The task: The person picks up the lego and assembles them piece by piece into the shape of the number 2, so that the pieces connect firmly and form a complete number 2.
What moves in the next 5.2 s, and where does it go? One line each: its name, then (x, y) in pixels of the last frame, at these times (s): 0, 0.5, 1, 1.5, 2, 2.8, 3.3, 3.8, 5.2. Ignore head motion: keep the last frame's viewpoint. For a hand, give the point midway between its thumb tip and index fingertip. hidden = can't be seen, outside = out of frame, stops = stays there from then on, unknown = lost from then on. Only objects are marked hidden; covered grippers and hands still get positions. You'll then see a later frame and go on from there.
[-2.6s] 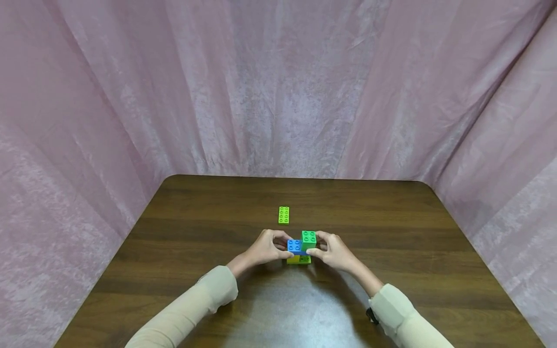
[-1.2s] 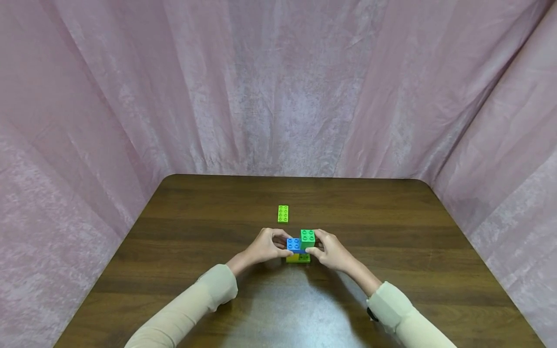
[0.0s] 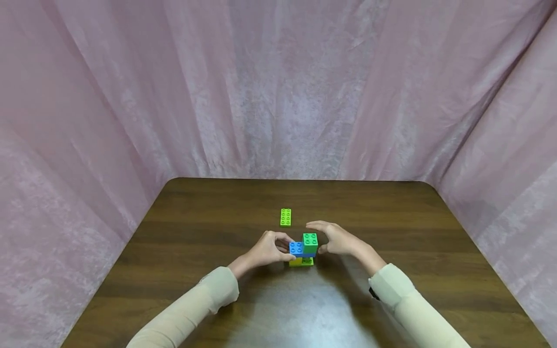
right hand: (310, 237) (301, 213) (287, 213) (280, 223) (284, 228) (290, 218) (290, 223) (291, 226) (297, 221)

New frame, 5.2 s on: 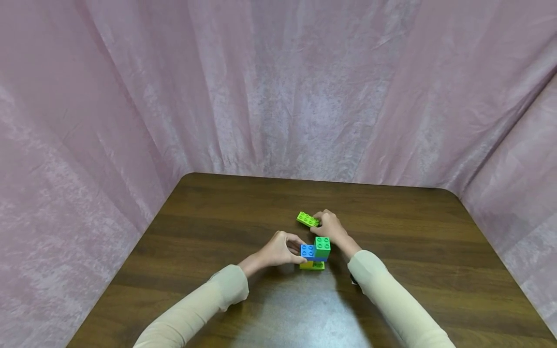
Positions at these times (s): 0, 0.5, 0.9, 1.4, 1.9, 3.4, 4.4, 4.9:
lime green flat lego plate: (308, 219) (311, 216) (315, 218) (314, 233) (315, 238) (316, 241) (315, 238) (315, 227)
blue, yellow and lime lego assembly: (312, 257) (313, 258) (312, 257) (312, 258) (312, 259) (313, 259) (312, 258) (309, 246)
left hand: (304, 254) (304, 254) (303, 254) (303, 253) (303, 253) (304, 255) (303, 253) (302, 239)
right hand: (310, 223) (313, 219) (318, 222) (319, 234) (321, 240) (319, 243) (318, 241) (319, 230)

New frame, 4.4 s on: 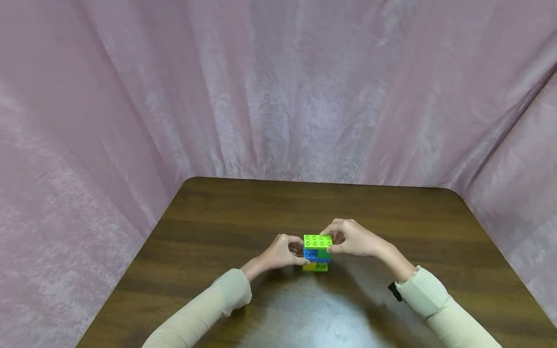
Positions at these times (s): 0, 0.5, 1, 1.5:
lime green flat lego plate: (318, 241) (318, 229) (317, 211) (319, 202)
blue, yellow and lime lego assembly: (315, 260) (312, 248) (314, 238) (315, 232)
green square lego brick: (324, 253) (322, 243) (323, 225) (326, 215)
left hand: (306, 256) (305, 242) (307, 229) (307, 235)
right hand: (321, 244) (322, 232) (323, 211) (327, 202)

